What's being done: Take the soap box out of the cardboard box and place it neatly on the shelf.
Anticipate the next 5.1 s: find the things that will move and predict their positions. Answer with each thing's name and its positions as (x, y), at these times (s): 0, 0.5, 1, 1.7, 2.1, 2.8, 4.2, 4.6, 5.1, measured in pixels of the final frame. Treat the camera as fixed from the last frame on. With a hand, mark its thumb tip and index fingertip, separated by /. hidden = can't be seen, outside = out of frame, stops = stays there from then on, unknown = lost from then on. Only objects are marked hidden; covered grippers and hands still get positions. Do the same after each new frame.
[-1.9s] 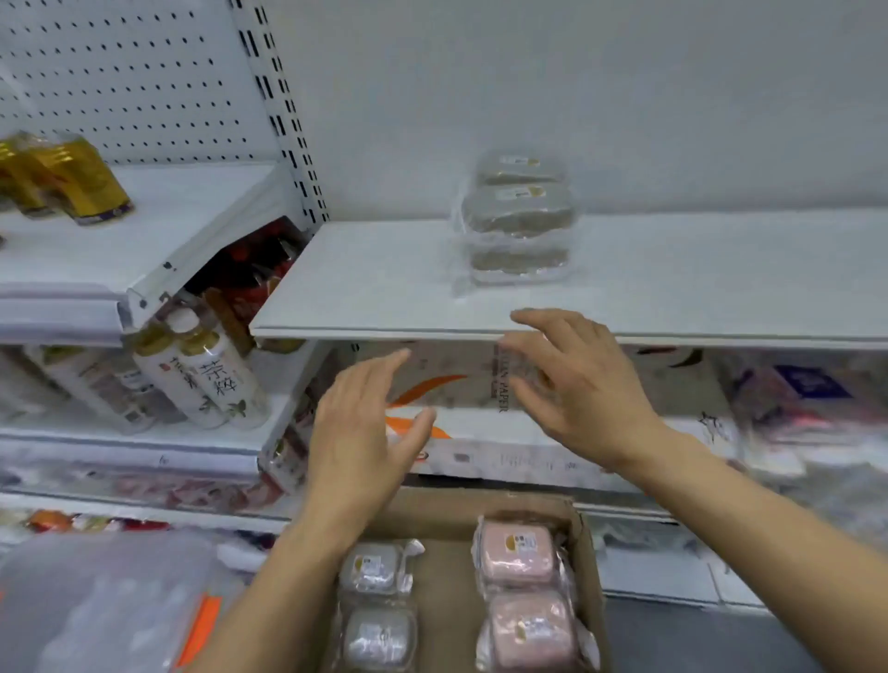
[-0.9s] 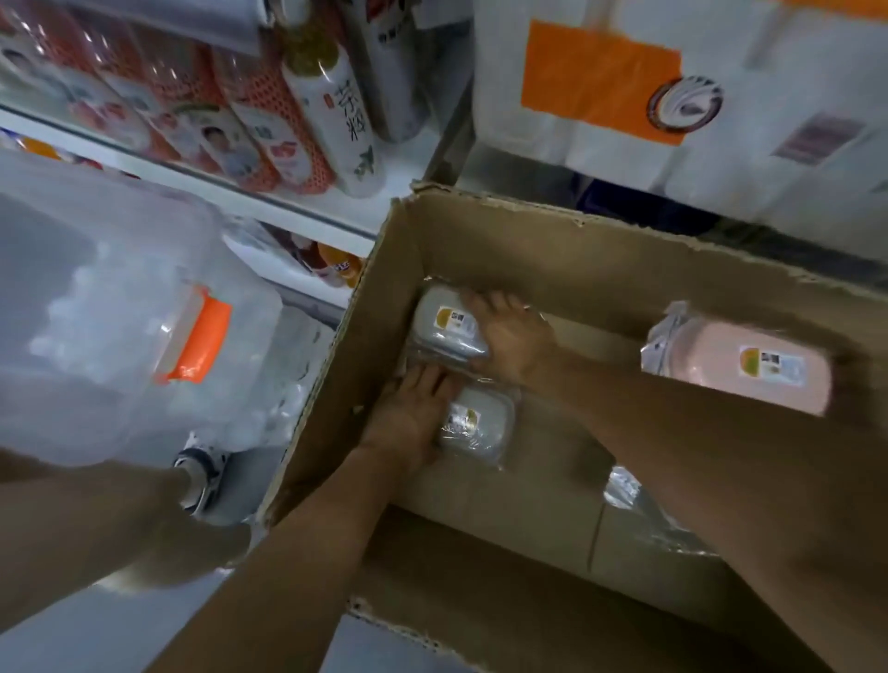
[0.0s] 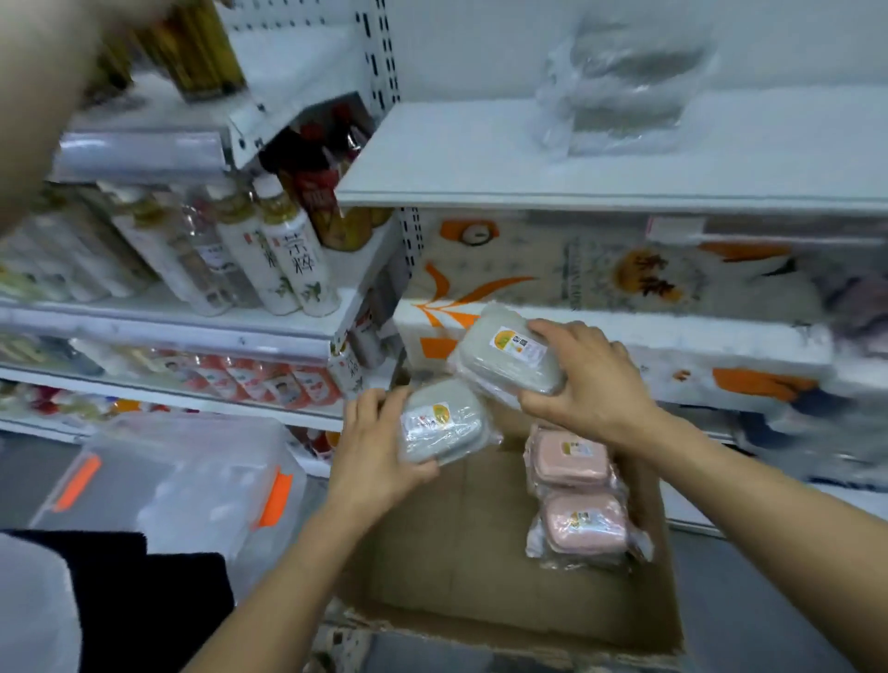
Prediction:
wrapped grey soap box: (508, 355) (722, 51) outside outside outside outside hidden hidden hidden
wrapped grey soap box: (443, 422) (544, 130) outside outside stops
wrapped pink soap box: (570, 457) (570, 457) (570, 457) (570, 457) (570, 457) (570, 457) (570, 457) (583, 459) (536, 421)
wrapped pink soap box: (584, 523) (584, 523) (584, 523) (584, 523) (584, 523) (584, 523) (584, 523) (575, 521) (619, 474)
left hand: (435, 464)/(410, 383) (549, 186)/(497, 108) outside outside outside (605, 129)/(557, 55) (559, 462)/(551, 426) (568, 481)/(568, 423) (536, 452)/(513, 395)
right hand: (526, 396)/(530, 323) (716, 109)/(751, 21) outside outside outside (655, 47)/outside (612, 528)/(597, 467) (604, 543)/(586, 479) (636, 518)/(637, 432)

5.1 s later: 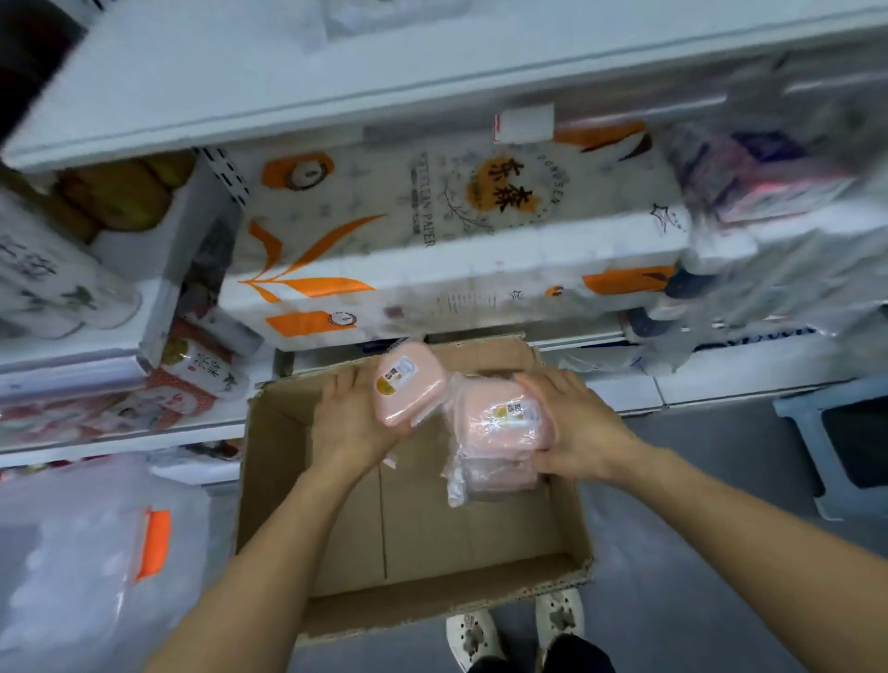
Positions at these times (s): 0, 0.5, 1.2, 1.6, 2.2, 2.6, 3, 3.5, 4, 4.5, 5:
wrapped pink soap box: (409, 384) (445, 193) outside outside outside outside outside stops
wrapped pink soap box: (502, 418) (706, 76) outside outside stops
wrapped pink soap box: hidden (478, 404) (478, 404) (478, 404) (478, 404) (478, 404) (478, 404) (478, 404) (478, 404) (486, 402) (432, 402)
left hand: (415, 419)/(380, 361) (441, 275)/(381, 138) outside outside outside outside outside (510, 248)/(482, 204) (443, 425)/(424, 422) (480, 403)/(462, 407) (430, 408)/(410, 403)
right hand: (522, 461)/(512, 369) (708, 180)/(763, 7) outside outside outside outside outside (606, 198)/(579, 161) (498, 476)/(488, 422) (501, 483)/(486, 427) (508, 507)/(471, 413)

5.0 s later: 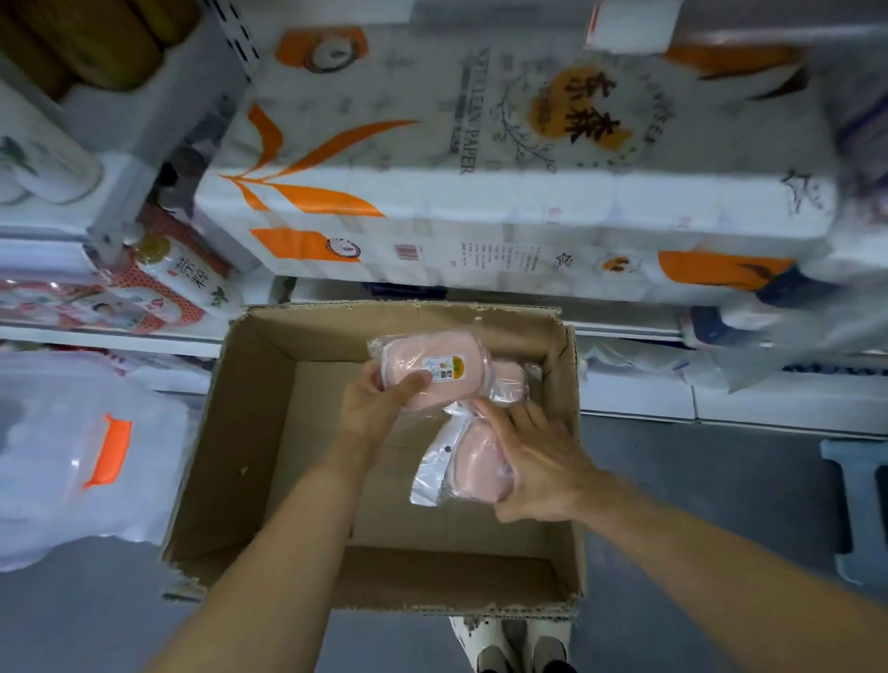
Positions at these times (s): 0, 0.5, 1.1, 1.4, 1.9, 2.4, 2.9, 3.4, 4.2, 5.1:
wrapped pink soap box: (433, 369) (429, 264) hidden hidden outside hidden outside outside outside outside
wrapped pink soap box: (483, 461) (665, 240) hidden outside outside outside stops
wrapped pink soap box: (502, 382) (502, 382) (502, 382) (502, 382) (502, 382) (502, 382) (502, 382) (502, 382) (502, 382) (479, 385)
left hand: (429, 377)/(407, 366) (437, 306)/(402, 233) unknown
right hand: (495, 513)/(475, 394) (654, 232)/(671, 174) unknown

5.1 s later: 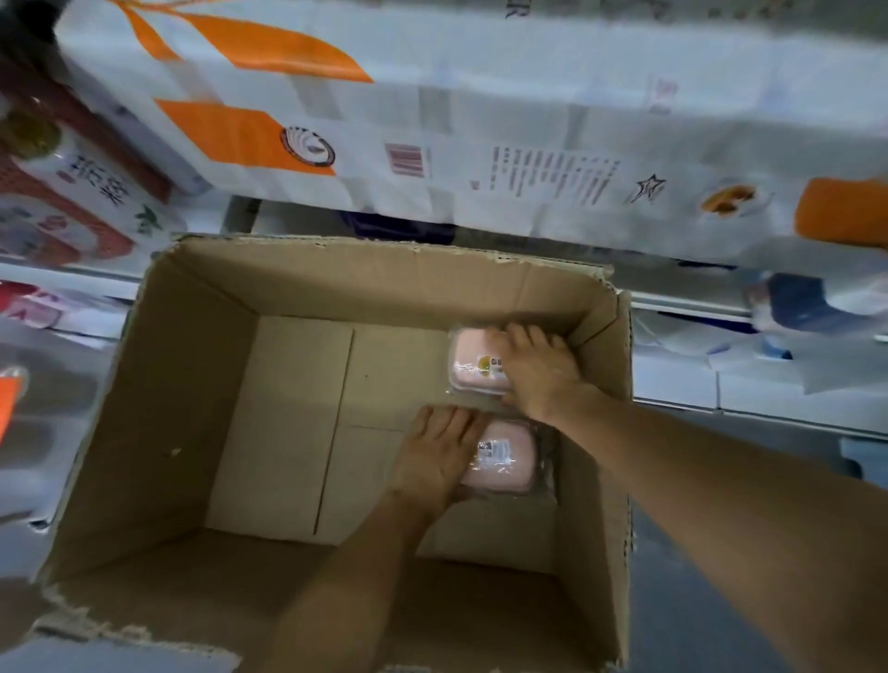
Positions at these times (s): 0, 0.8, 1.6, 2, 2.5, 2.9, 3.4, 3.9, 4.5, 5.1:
wrapped pink soap box: (486, 361) (565, 291) hidden hidden hidden hidden hidden hidden hidden hidden
wrapped pink soap box: (497, 455) (382, 412) hidden hidden hidden hidden hidden hidden hidden hidden
left hand: (471, 516)/(479, 420) (391, 493)/(327, 345) unknown
right hand: (506, 391)/(491, 328) (535, 380)/(604, 172) unknown

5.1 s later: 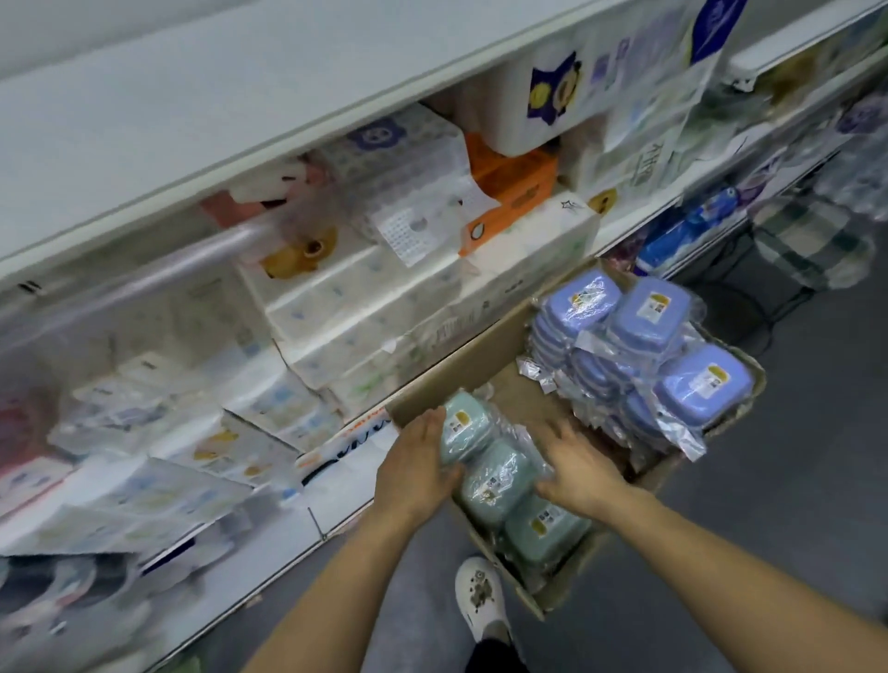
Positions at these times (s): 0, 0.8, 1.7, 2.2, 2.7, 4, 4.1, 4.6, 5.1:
wrapped green soap box: (462, 426) (475, 409) (258, 206) outside outside outside stops
wrapped green soap box: (498, 480) (510, 454) (506, 175) (187, 20) (163, 35) outside outside stops
left hand: (464, 460)/(440, 401) (488, 441)/(447, 378) (340, 305)/(171, 187) outside outside outside outside (392, 414)/(333, 371) (484, 459)/(464, 413)
right hand: (531, 480)/(528, 416) (509, 458)/(519, 432) (546, 124)/(518, 104) outside/(224, 4) (215, 77)/outside outside outside (458, 312)/(425, 272) (530, 471)/(503, 431)

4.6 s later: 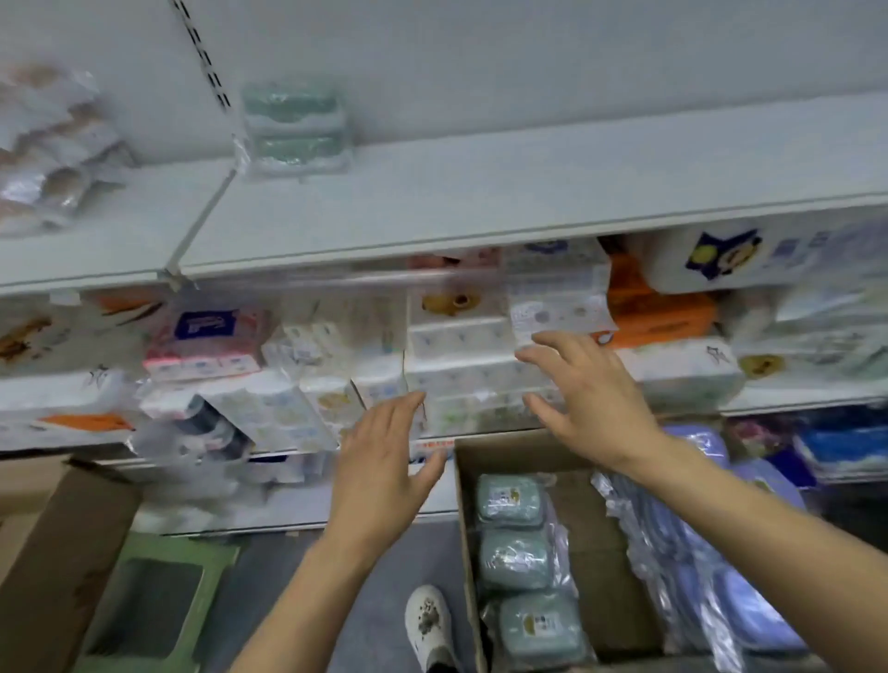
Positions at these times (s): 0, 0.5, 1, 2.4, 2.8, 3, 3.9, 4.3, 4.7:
wrapped green soap box: (509, 500) (509, 500) (519, 505) (515, 458) (521, 493) (529, 502) (485, 468) (449, 400) (242, 279)
wrapped green soap box: (516, 558) (516, 558) (514, 564) (648, 593) (611, 552) (607, 549) (576, 455) (550, 389) (405, 200)
left hand: (446, 444)/(425, 394) (510, 533)/(513, 484) (501, 517)/(508, 468) (533, 493)/(493, 461) (547, 526)/(525, 501) (551, 529)/(531, 507) (505, 479)/(486, 455) (480, 414)/(445, 377) (211, 252)/(233, 266)
right hand: (529, 399)/(521, 359) (547, 573)/(542, 523) (522, 562)/(542, 544) (594, 494)/(587, 477) (623, 575)/(629, 569) (603, 559)/(611, 565) (558, 505)/(575, 443) (520, 379)/(541, 341) (400, 217)/(427, 168)

